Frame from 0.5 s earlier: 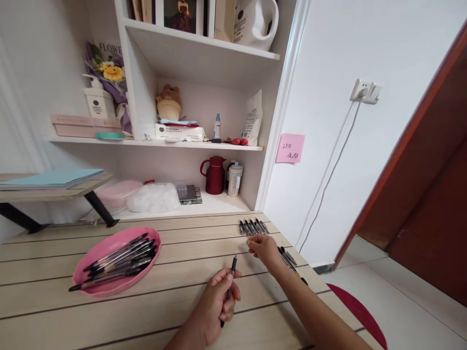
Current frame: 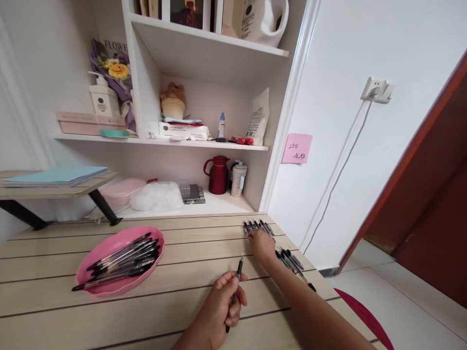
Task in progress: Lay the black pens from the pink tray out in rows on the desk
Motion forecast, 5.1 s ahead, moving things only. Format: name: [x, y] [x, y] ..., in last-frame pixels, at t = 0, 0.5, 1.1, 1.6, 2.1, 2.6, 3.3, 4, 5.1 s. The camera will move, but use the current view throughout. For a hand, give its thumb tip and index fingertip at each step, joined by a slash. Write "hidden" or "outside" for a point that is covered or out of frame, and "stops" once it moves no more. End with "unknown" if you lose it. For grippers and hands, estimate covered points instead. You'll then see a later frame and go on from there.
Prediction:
black pen: [236, 287] [236, 288] [233, 285] [238, 239] [241, 233] stops
left hand: [240, 277]/[245, 280] [240, 277]/[245, 280] [238, 272]/[238, 267] [242, 229]/[239, 229] [244, 225]/[239, 224] [246, 228]/[242, 228] [246, 228]/[241, 227] [128, 248]/[129, 251] [254, 287]/[252, 295]
right hand: [252, 237]/[249, 241] [251, 236]/[250, 240] [255, 272]/[253, 278] [252, 299]/[247, 305] [254, 307]/[245, 307] [254, 305]/[246, 305] [255, 305]/[246, 306] [251, 301]/[247, 306] [245, 263]/[245, 275]

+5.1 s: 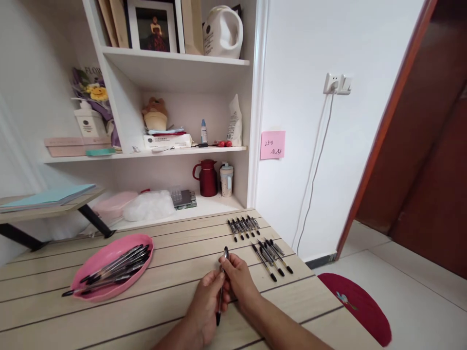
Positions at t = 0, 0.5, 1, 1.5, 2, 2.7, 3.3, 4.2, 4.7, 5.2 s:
black pen: [221, 288] [225, 283] [215, 277] [214, 273] [214, 274] [213, 276] [214, 280] stops
clear and black pen cap: [226, 253] [237, 244] [236, 236] hidden hidden [224, 229] stops
left hand: [229, 273]/[229, 281] [231, 279]/[234, 271] [219, 265]/[221, 257] [216, 263]/[220, 256] [215, 264]/[220, 257] [214, 261]/[219, 260] [220, 264]/[221, 263] stops
right hand: [221, 255]/[224, 266] [234, 246]/[230, 251] [236, 236]/[235, 235] [228, 231]/[226, 228] [229, 229]/[231, 230] [217, 235]/[215, 250] [218, 244]/[217, 254] stops

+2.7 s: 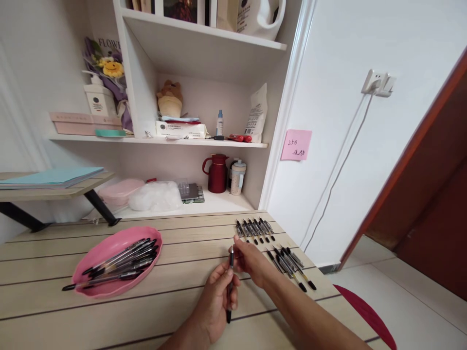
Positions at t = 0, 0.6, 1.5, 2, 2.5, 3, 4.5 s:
black pen: [230, 284] [232, 290] [232, 291] [231, 290] [232, 291] [231, 293] [231, 302]
right hand: [235, 238]/[230, 254] [237, 249]/[234, 259] [238, 252]/[236, 259] [238, 251]/[232, 260] [238, 251]/[234, 262] [236, 254]/[235, 265] [230, 257]/[231, 269]

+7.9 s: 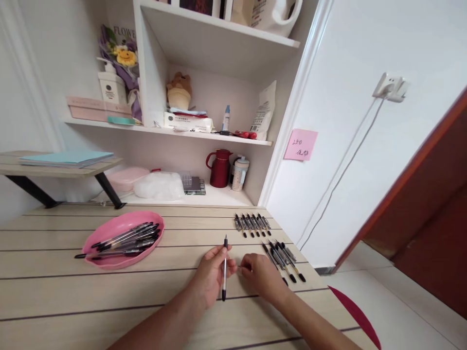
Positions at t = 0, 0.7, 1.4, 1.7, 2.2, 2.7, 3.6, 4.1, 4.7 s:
black pen: [225, 268] [232, 227] stops
clear and black pen cap: hidden hidden hidden hidden hidden hidden [237, 248] [242, 247] [251, 233]
left hand: [229, 251]/[230, 248] [235, 216]/[231, 216] [234, 218]/[230, 216] [218, 212]/[216, 213] [125, 236]/[130, 230] [119, 239]/[120, 238] [235, 271]/[231, 270] [238, 277]/[239, 265] [230, 266]/[230, 258]
right hand: [245, 268]/[244, 273] [242, 279]/[241, 282] [244, 279]/[240, 281] [242, 277]/[241, 281] [239, 272]/[242, 282] [238, 273]/[242, 283] unknown

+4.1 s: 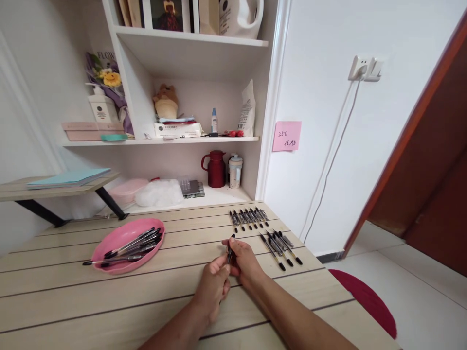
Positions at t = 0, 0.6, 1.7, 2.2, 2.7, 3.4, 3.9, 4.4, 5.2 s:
black pen: [228, 266] [217, 269] [211, 259] stops
clear and black pen cap: [233, 239] [245, 226] [229, 220] stops
left hand: [233, 267]/[235, 257] [225, 258]/[227, 252] [220, 252]/[223, 248] stops
right hand: [230, 237]/[225, 245] [242, 227]/[242, 228] [243, 216]/[241, 219] [214, 228]/[217, 240] [216, 227]/[217, 237] [216, 230]/[216, 238] [216, 231]/[216, 237] [221, 225]/[220, 225] [233, 227]/[234, 229]

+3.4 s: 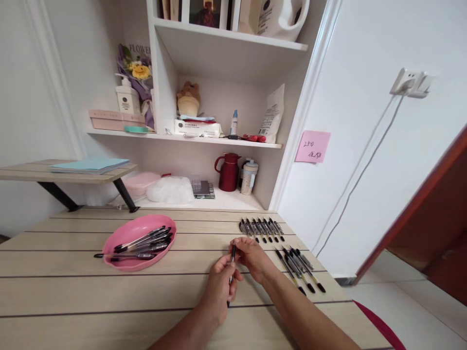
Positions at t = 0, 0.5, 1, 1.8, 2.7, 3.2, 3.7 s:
black pen: [231, 273] [231, 273] [232, 272] [230, 273] [230, 270] [237, 235] [242, 230]
left hand: [237, 263]/[238, 259] [237, 262]/[238, 260] [239, 264]/[239, 262] [237, 263]/[239, 260] [237, 259]/[236, 254] [237, 226]/[234, 225] [240, 223]/[236, 221]
right hand: [235, 238]/[233, 247] [234, 239]/[232, 246] [240, 234]/[238, 233] [247, 236]/[248, 238] [250, 263]/[251, 266] [244, 277]/[244, 278] [247, 278]/[244, 278]

